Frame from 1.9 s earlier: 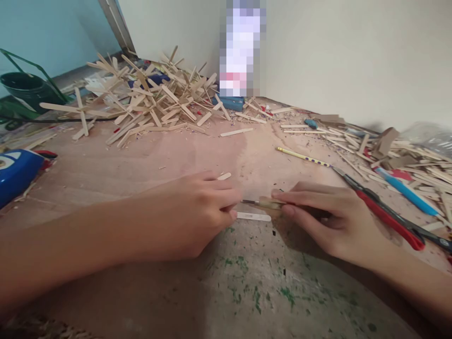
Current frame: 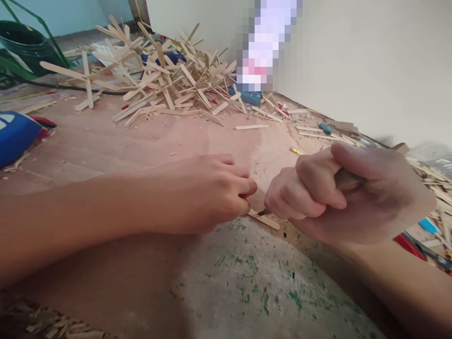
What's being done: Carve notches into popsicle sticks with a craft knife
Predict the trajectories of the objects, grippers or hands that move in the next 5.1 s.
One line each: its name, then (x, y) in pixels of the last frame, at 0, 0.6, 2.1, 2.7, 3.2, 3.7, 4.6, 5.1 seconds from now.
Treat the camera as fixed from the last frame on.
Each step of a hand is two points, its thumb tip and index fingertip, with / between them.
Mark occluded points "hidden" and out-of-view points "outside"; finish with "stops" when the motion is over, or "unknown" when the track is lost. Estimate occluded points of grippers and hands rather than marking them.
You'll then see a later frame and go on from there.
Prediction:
craft knife with pale wooden handle: (304, 196) hidden (303, 206) (295, 209) (313, 195) (342, 184) (330, 195) (323, 216)
wooden popsicle stick: (260, 218) (253, 213) (258, 216) (258, 216) (258, 218) (257, 216) (279, 247) (279, 243)
left hand: (232, 205)/(227, 214) (224, 204)/(223, 214) (231, 214)/(223, 221) (227, 216)/(223, 222) (223, 216)/(224, 218) (231, 211)/(221, 218) (253, 252)/(261, 250) unknown
right hand: (320, 138)/(348, 200) (307, 188)/(339, 218) (324, 166)/(359, 217) (303, 177)/(339, 214) (338, 140)/(347, 190) (406, 119)/(398, 190) (334, 141)/(364, 200) (286, 178)/(342, 220)

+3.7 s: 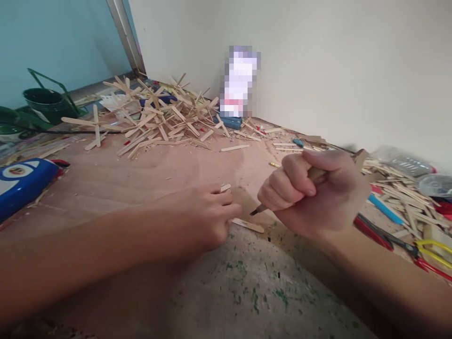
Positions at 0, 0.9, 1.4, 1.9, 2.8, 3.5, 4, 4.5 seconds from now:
craft knife with pale wooden handle: (284, 192) (278, 201) (273, 215) (274, 214) (280, 203) (273, 208) (272, 211) (271, 216)
wooden popsicle stick: (244, 224) (262, 249) (262, 246) (262, 243) (263, 245) (252, 228) hidden hidden
left hand: (221, 222)/(212, 230) (240, 256)/(248, 254) unknown
right hand: (301, 152)/(319, 192) (271, 165)/(303, 201) (244, 192)/(291, 217) (248, 185)/(295, 213) (281, 158)/(307, 201) (275, 159)/(301, 210) (273, 160)/(302, 214) (266, 181)/(296, 216)

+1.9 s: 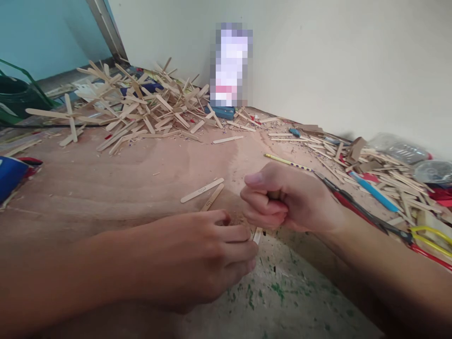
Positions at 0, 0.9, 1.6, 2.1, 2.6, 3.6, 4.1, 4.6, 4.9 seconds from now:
craft knife with pale wooden handle: (267, 209) (274, 197) (267, 202) (265, 205) (264, 212) (270, 204) (266, 206) (269, 211) (270, 214)
wooden popsicle stick: (257, 237) (258, 240) (247, 223) hidden hidden hidden hidden hidden (254, 225)
left hand: (232, 272)/(239, 269) (237, 237)/(233, 241) (224, 226)/(234, 233) unknown
right hand: (238, 177)/(290, 207) (274, 145)/(304, 193) (267, 146)/(297, 203) (264, 147)/(298, 207) (255, 171)/(291, 210) (266, 159)/(298, 204) (265, 161)/(298, 205) (242, 200)/(283, 230) (251, 159)/(270, 212)

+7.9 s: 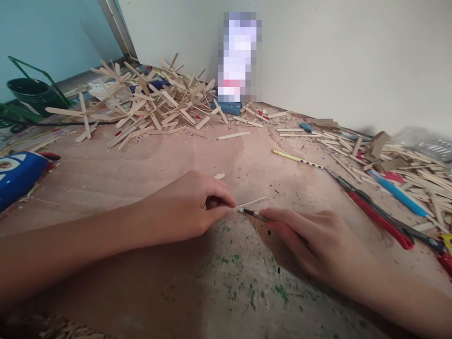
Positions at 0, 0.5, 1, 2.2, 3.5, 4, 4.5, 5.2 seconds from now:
craft knife with pale wooden handle: (274, 223) (275, 224) (279, 219) (281, 222) hidden hidden (268, 231) (274, 232)
wooden popsicle stick: (245, 204) (246, 207) (247, 202) (244, 213) (248, 234) (250, 230) stops
left hand: (229, 208)/(234, 217) (232, 213)/(237, 223) (233, 208)/(237, 216) (228, 207)/(230, 216) (247, 254)/(251, 207) (256, 252)/(250, 210) (255, 251)/(252, 212) (255, 256)/(252, 213)
right hand: (274, 225)/(260, 220) (272, 218)/(253, 221) (275, 212)/(260, 216) (277, 223)/(263, 226) unknown

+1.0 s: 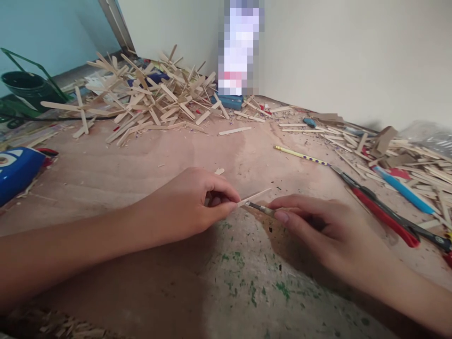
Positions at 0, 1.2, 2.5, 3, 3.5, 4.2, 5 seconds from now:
craft knife with pale wooden handle: (281, 216) (284, 219) hidden hidden (270, 228) (276, 229) (283, 230)
wooden popsicle stick: (249, 199) (246, 209) (249, 231) (251, 227) stops
left hand: (234, 205)/(238, 212) (229, 203)/(231, 213) (249, 251)/(253, 204) (257, 249)/(251, 206) (257, 248)/(254, 209) (257, 253)/(253, 210) (259, 256)/(254, 206)
right hand: (277, 209)/(262, 213) (279, 220)/(265, 223) unknown

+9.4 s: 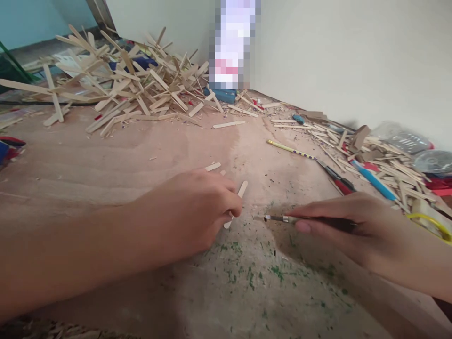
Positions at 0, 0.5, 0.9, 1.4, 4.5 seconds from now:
craft knife with pale wooden handle: (305, 221) (291, 190) (289, 200) (279, 217) (275, 212)
wooden popsicle stick: (236, 204) (239, 206) (244, 209) (242, 227) (245, 232)
left hand: (229, 214)/(230, 221) (223, 204)/(218, 221) (228, 197)/(224, 214) (236, 201)/(234, 211) (256, 247)/(241, 205)
right hand: (295, 219)/(278, 217) (279, 189)/(267, 191) (279, 202)/(265, 198) (273, 215)/(248, 218) (265, 215)/(261, 226)

